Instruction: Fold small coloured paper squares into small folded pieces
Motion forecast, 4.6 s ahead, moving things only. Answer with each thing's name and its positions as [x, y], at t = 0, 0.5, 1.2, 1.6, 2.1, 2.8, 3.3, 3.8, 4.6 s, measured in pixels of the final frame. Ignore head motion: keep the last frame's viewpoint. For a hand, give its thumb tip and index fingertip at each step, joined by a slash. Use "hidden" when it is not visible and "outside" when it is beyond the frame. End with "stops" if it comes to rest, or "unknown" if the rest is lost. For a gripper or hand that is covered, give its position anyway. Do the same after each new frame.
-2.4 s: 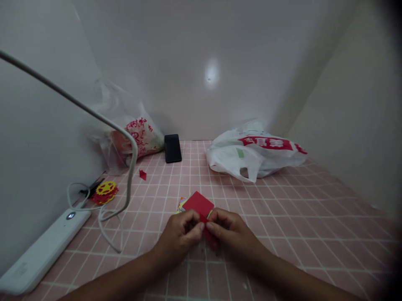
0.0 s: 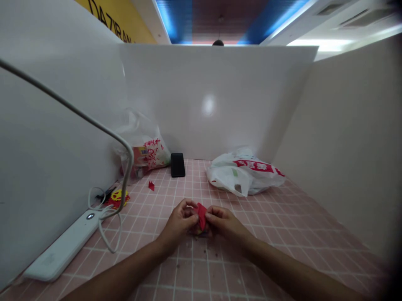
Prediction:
small red folded paper piece: [202, 217] [207, 227] [203, 220] [204, 223] [206, 221] [205, 221] [206, 222] [206, 226] [208, 223]
left hand: [203, 215]/[197, 209] [206, 222]/[207, 222] [205, 217]/[200, 217] [207, 221]/[202, 221] [208, 224]/[204, 223] [207, 226]/[204, 224] [205, 226]/[202, 228] [206, 225]/[203, 222] [203, 225]/[204, 223]
right hand: [203, 214]/[206, 220] [208, 220]/[210, 229] [207, 220]/[208, 230] [206, 221]/[209, 229] [206, 224]/[210, 232] [208, 227]/[210, 233] [206, 228]/[209, 229] [207, 227]/[208, 224] [211, 226]/[212, 228]

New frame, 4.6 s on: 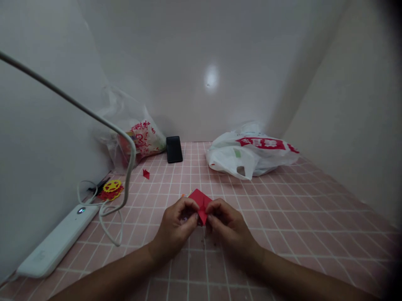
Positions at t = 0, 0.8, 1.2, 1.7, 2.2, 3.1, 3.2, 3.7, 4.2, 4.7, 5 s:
left hand: [198, 215]/[199, 214] [199, 214]/[196, 212] [194, 199]/[200, 207] [201, 219]/[202, 205] [199, 207]/[197, 199] [203, 211]/[199, 214] [204, 212]/[199, 213] [204, 213]/[195, 214] [202, 212]/[197, 211] [202, 213]/[197, 204] [201, 211]/[195, 203]
right hand: [206, 217]/[208, 218] [205, 216]/[199, 210] [206, 211]/[203, 213] [202, 216]/[199, 211] [204, 211]/[210, 216] [204, 211]/[205, 217] [203, 212]/[206, 216] [204, 208]/[202, 212] [205, 207]/[202, 211] [203, 211]/[209, 215] [204, 210]/[206, 214]

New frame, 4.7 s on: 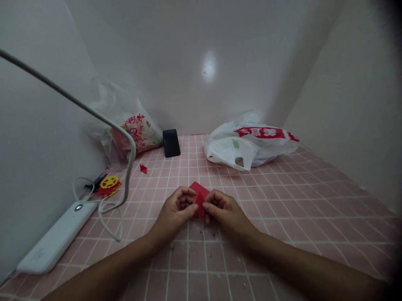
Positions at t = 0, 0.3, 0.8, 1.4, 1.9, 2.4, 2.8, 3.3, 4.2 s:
left hand: [200, 205]/[195, 196] [199, 203]/[193, 196] [198, 202]/[193, 197] [199, 204]/[194, 199] [204, 208]/[199, 205] [199, 204]/[194, 208] stops

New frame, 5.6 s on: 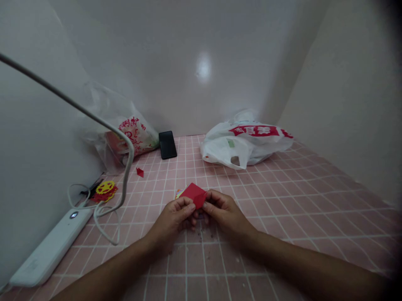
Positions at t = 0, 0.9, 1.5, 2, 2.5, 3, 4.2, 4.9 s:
small red folded paper piece: [199, 201] [196, 208] stops
left hand: [198, 204]/[194, 210] [197, 208]/[193, 205] [194, 210]/[192, 209] [191, 210]/[193, 213] [191, 210]/[195, 209] [190, 212]/[196, 206] [196, 207]/[192, 201] [194, 210]/[194, 208]

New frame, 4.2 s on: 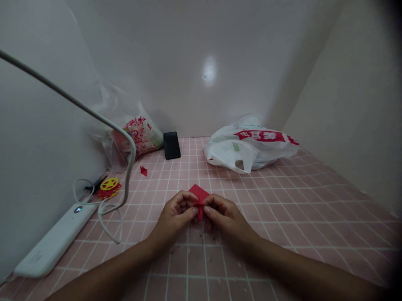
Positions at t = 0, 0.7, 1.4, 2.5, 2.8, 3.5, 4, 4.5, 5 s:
left hand: [200, 208]/[196, 202] [197, 211]/[197, 210] [198, 206]/[192, 203] [198, 211]/[199, 203] [198, 211]/[198, 206] [196, 204]/[195, 202] [202, 213]/[201, 206] [199, 209]/[195, 215] [197, 200]/[195, 213]

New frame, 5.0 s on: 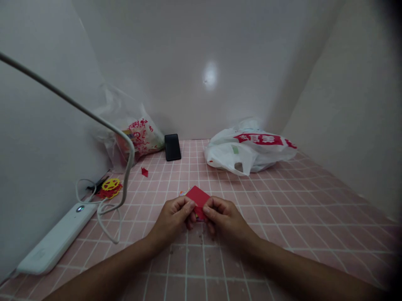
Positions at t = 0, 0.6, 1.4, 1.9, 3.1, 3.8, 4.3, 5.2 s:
left hand: [197, 201]/[195, 213] [203, 210]/[202, 207] [200, 211]/[196, 209] [196, 210]/[192, 200] [194, 208]/[193, 201] [196, 202]/[196, 198] [203, 210]/[196, 207] [200, 210]/[197, 205]
right hand: [202, 206]/[207, 216] [204, 203]/[206, 214] [198, 210]/[201, 214] [198, 208]/[200, 207] [200, 218]/[201, 209] [199, 210]/[207, 215] [201, 205]/[206, 214] [199, 210]/[206, 218]

